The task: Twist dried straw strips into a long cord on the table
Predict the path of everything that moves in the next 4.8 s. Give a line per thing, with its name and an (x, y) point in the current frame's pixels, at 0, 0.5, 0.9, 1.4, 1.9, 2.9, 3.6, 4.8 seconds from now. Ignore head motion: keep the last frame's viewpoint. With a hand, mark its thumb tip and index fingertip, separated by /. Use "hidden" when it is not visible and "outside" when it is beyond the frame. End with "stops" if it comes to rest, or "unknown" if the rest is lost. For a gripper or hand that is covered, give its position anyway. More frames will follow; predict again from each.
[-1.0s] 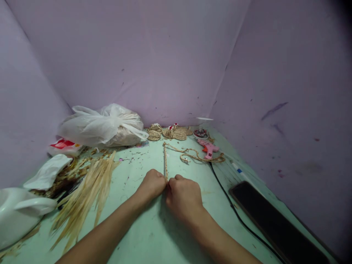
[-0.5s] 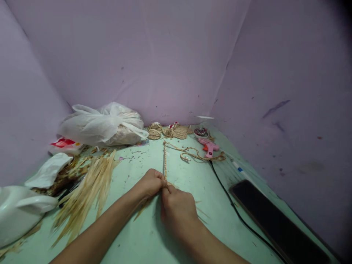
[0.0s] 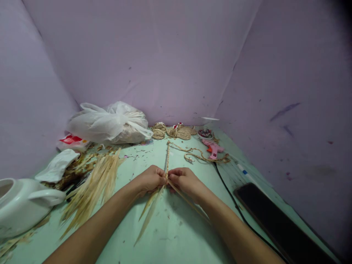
left hand: (168, 182)/(165, 185) (166, 185)/(164, 187) (170, 196)/(171, 195) (171, 177)/(171, 177) (165, 185)/(163, 187) (168, 185)/(164, 187) unknown
right hand: (171, 176)/(169, 180) (168, 179)/(169, 185) (167, 178)/(166, 181) (168, 177)/(169, 183) (175, 184)/(173, 188) (167, 182)/(167, 187) (167, 181)/(168, 184) (167, 196)/(170, 201)

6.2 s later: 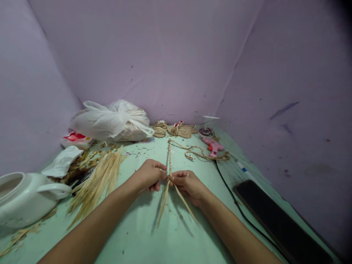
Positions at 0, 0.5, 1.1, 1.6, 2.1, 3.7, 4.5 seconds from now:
left hand: (166, 176)/(169, 175) (172, 175)/(172, 182) (169, 181)/(171, 183) (164, 184)/(165, 185) (167, 186)/(170, 187) unknown
right hand: (169, 179)/(170, 183) (171, 178)/(174, 183) (171, 182)/(171, 183) (173, 183)/(168, 186) (169, 196)/(165, 198) (169, 180)/(171, 182) (175, 185)/(171, 186)

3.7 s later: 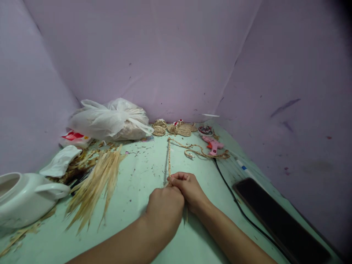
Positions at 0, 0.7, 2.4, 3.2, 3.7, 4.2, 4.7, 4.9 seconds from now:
dried straw strip: hidden hidden (119, 176) (198, 207) (197, 197) (199, 203) (194, 228) (174, 225)
right hand: (168, 179)/(170, 181) (174, 184)/(170, 185) (122, 143)/(120, 144) (179, 181)/(178, 184) (176, 180)/(176, 182) (175, 183)/(176, 187) (177, 184)/(177, 186) (176, 184)/(174, 188)

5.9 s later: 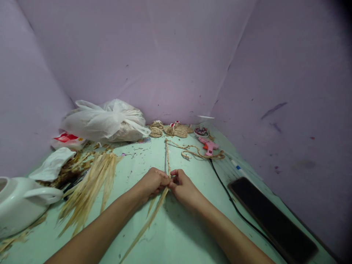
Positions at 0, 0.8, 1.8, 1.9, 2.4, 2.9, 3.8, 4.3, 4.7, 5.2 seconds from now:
braided straw cord: (169, 169) (167, 169) (167, 168) (167, 168) (168, 168) (167, 168) (167, 175) (165, 176) stops
dried straw strip: (145, 227) (144, 228) (133, 226) (132, 225) (142, 221) hidden hidden hidden hidden hidden
right hand: (168, 185)/(168, 177) (164, 185)/(169, 183) (170, 185)/(169, 185) (169, 184)/(169, 184) (168, 181)/(170, 185) (175, 187)/(171, 188) (176, 184)/(176, 189) (168, 185)/(168, 191) (165, 188)/(166, 190) (166, 189)/(167, 190)

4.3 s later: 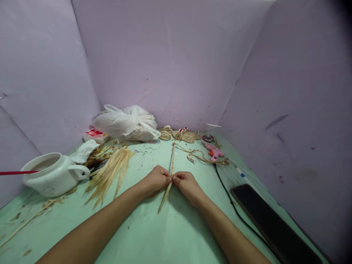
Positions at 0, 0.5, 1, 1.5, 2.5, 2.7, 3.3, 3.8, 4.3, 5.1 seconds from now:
right hand: (172, 178)/(172, 183) (170, 181)/(170, 183) (171, 181)/(171, 183) (174, 183)/(175, 183) (177, 187)/(175, 189) (172, 195)/(169, 193) (170, 180)/(172, 186) (170, 179)/(169, 182) (171, 181)/(172, 187) (173, 183)/(171, 187)

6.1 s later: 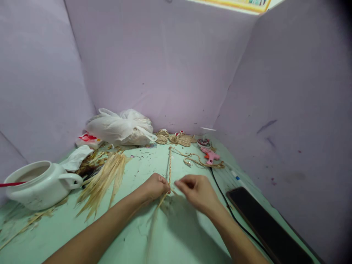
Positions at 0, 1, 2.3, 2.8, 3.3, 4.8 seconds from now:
dried straw strip: hidden (103, 189) (127, 198) (135, 207) (140, 215) (144, 225)
left hand: (168, 192)/(169, 194) (131, 161)/(132, 163) (140, 179)/(142, 180) (153, 189)/(154, 192) (165, 192)/(161, 194) (166, 192)/(165, 196)

